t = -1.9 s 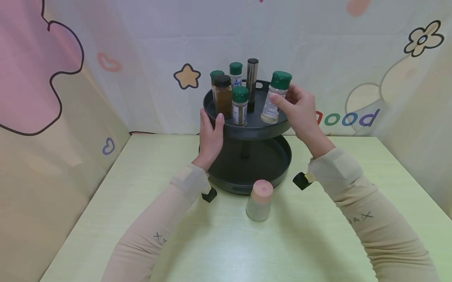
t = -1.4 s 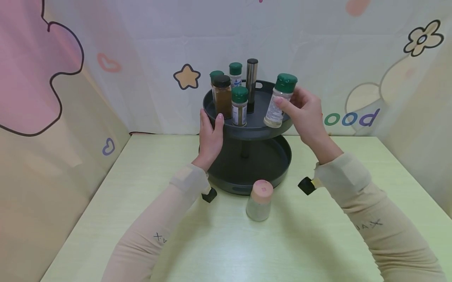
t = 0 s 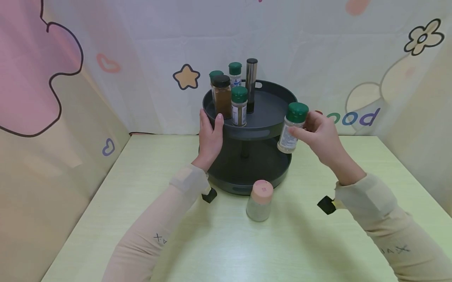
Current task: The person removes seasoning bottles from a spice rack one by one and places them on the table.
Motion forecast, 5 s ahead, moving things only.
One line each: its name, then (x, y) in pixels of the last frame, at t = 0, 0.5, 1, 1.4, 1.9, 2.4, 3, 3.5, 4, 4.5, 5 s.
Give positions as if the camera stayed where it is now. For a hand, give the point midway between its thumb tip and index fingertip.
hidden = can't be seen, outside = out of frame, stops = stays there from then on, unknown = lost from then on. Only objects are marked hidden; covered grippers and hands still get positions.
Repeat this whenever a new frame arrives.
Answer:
green-capped bottle of white seasoning: (292, 128) (292, 138) (292, 146) (290, 154) (291, 162) (290, 171) (287, 178) (286, 182) (282, 189) (280, 194) (279, 197)
right hand: (288, 123) (287, 132) (286, 140) (287, 149) (287, 157) (286, 165) (283, 173) (282, 178) (278, 184) (275, 188) (275, 190)

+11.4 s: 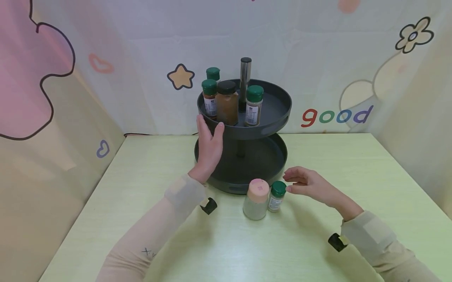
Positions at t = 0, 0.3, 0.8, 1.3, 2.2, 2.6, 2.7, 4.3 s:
left hand: (212, 120) (209, 115) stops
right hand: (282, 179) (285, 171) (287, 155) (284, 149) (280, 132) (279, 123) (279, 122) (264, 104)

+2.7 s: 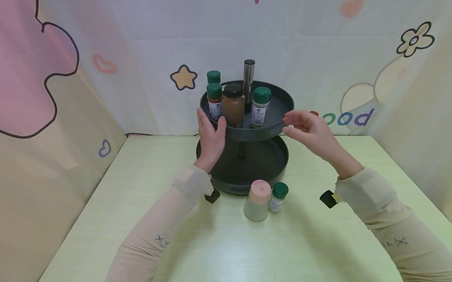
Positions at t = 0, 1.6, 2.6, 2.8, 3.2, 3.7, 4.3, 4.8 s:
green-capped bottle of brown seasoning: (260, 107) (262, 107) (262, 106) (262, 106) (262, 106) (263, 105) (265, 99) (267, 96)
right hand: (282, 124) (268, 105) (260, 107) (259, 107) (259, 108) (260, 105) (261, 98) (264, 94)

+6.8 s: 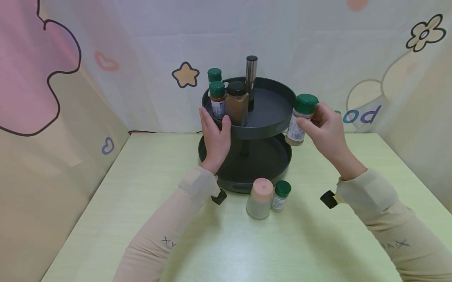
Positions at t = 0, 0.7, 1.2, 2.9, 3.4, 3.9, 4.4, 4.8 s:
green-capped bottle of brown seasoning: (301, 120) (305, 135) (305, 145) (302, 176) (300, 184) (298, 190) stops
right hand: (297, 117) (301, 130) (300, 140) (297, 173) (297, 180) (294, 185) stops

